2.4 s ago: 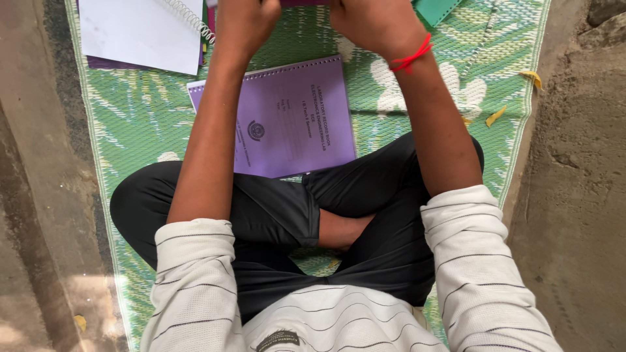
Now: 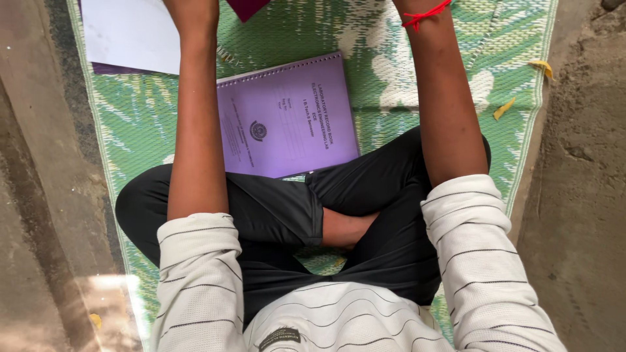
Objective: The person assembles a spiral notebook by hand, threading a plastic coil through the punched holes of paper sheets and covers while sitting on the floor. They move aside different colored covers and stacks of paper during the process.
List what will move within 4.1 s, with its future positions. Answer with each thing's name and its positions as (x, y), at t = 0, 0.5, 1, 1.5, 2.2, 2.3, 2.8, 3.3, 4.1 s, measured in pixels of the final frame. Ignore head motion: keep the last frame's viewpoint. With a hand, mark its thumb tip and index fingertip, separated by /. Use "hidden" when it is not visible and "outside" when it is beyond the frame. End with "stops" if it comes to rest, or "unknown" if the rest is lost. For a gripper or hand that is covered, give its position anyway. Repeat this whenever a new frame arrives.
magenta cover with punched sheets: hidden hidden (286, 71) (297, 121) (287, 121) (287, 122) (285, 123) (285, 121) (289, 117)
clear plastic spiral coil: hidden hidden hidden (250, 76) (255, 80) (256, 80) (240, 84) (251, 76) (253, 65)

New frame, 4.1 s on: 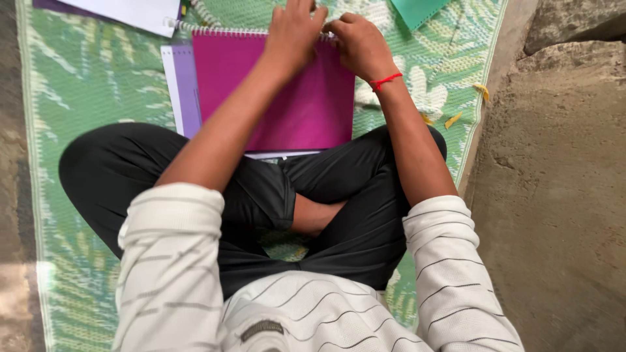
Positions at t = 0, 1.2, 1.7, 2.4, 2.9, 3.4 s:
magenta cover with punched sheets: (279, 94) (286, 98) (285, 83) (284, 90) (297, 87) (298, 86)
left hand: (309, 36)/(318, 13) (284, 125)/(316, 99) (305, 130)/(319, 101) (324, 124)/(320, 110) (327, 129)/(329, 107) (337, 123)/(337, 96)

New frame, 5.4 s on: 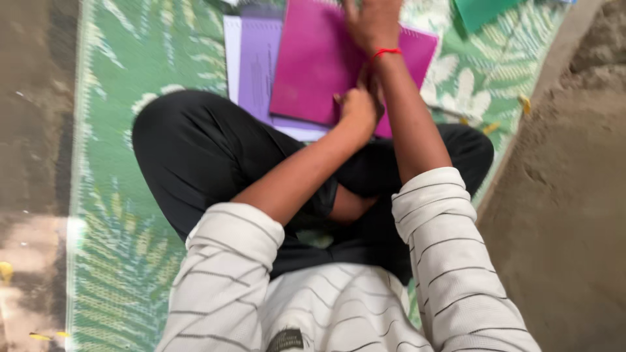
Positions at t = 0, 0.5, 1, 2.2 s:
magenta cover with punched sheets: (344, 68) (343, 64) (340, 71) (338, 85)
clear plastic spiral coil: hidden hidden outside (291, 19)
left hand: (374, 104)/(378, 80) (371, 100)/(378, 73) (361, 110)/(364, 93) (363, 114)/(366, 96)

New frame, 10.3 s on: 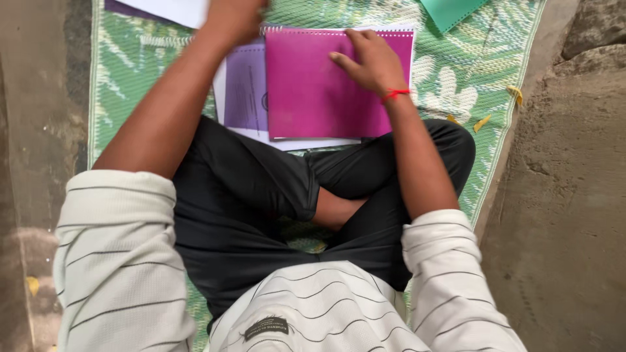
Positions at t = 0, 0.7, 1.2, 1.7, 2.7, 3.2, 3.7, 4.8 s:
magenta cover with punched sheets: (335, 84) (332, 87) (339, 80) (343, 82) (346, 88) (348, 87) (346, 88) (342, 90)
clear plastic spiral coil: (191, 40) (198, 33) (189, 24) (205, 26) (202, 40) (202, 39) (186, 49) (187, 43)
left hand: (263, 17)/(268, 6) (236, 19)/(241, 14) (257, 26)/(253, 19) (252, 17)/(257, 9) (265, 42)/(272, 28) (270, 36)/(273, 31) (272, 38)/(270, 39) (265, 37)/(269, 36)
right hand: (335, 58)/(350, 32) (320, 57)/(332, 24) (323, 55)/(332, 20) (326, 56)/(334, 23) (328, 57)/(335, 25) (331, 48)/(334, 27) (329, 63)/(336, 26) (329, 65)/(333, 35)

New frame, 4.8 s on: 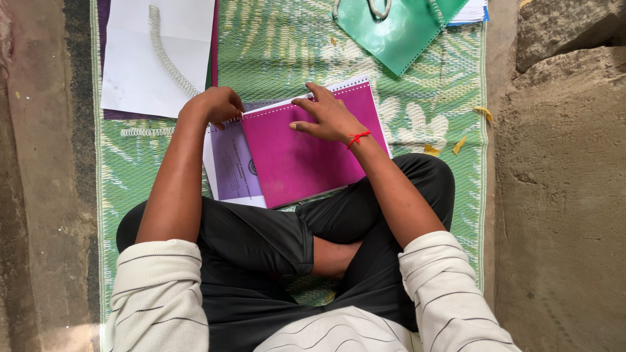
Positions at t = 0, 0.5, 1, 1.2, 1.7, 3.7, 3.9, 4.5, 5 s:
magenta cover with punched sheets: (311, 146) (312, 145) (311, 145) (313, 144) (314, 144) (311, 142) (311, 146) (298, 128) (310, 78)
clear plastic spiral coil: (171, 131) (177, 137) (176, 142) (167, 150) (207, 142) hidden hidden (324, 77) (405, 53)
translucent purple cover: (234, 161) (234, 161) (234, 161) (234, 161) (234, 161) (234, 161) (234, 161) (221, 159) (241, 121)
left hand: (237, 114)/(241, 112) (235, 132)/(241, 114) (236, 127)/(240, 107) (237, 124)/(243, 107) (238, 118)/(239, 112) (268, 95)/(261, 84) (270, 121)/(260, 103) (256, 103)/(254, 88) (222, 75)/(212, 65)
right hand: (293, 128)/(294, 101) (292, 127)/(294, 101) (292, 130)/(293, 101) (292, 130)/(293, 102) (292, 130)/(293, 102) (382, 58)/(393, 54) (355, 96)/(373, 84) (354, 88)/(353, 78) (385, 44)/(386, 51)

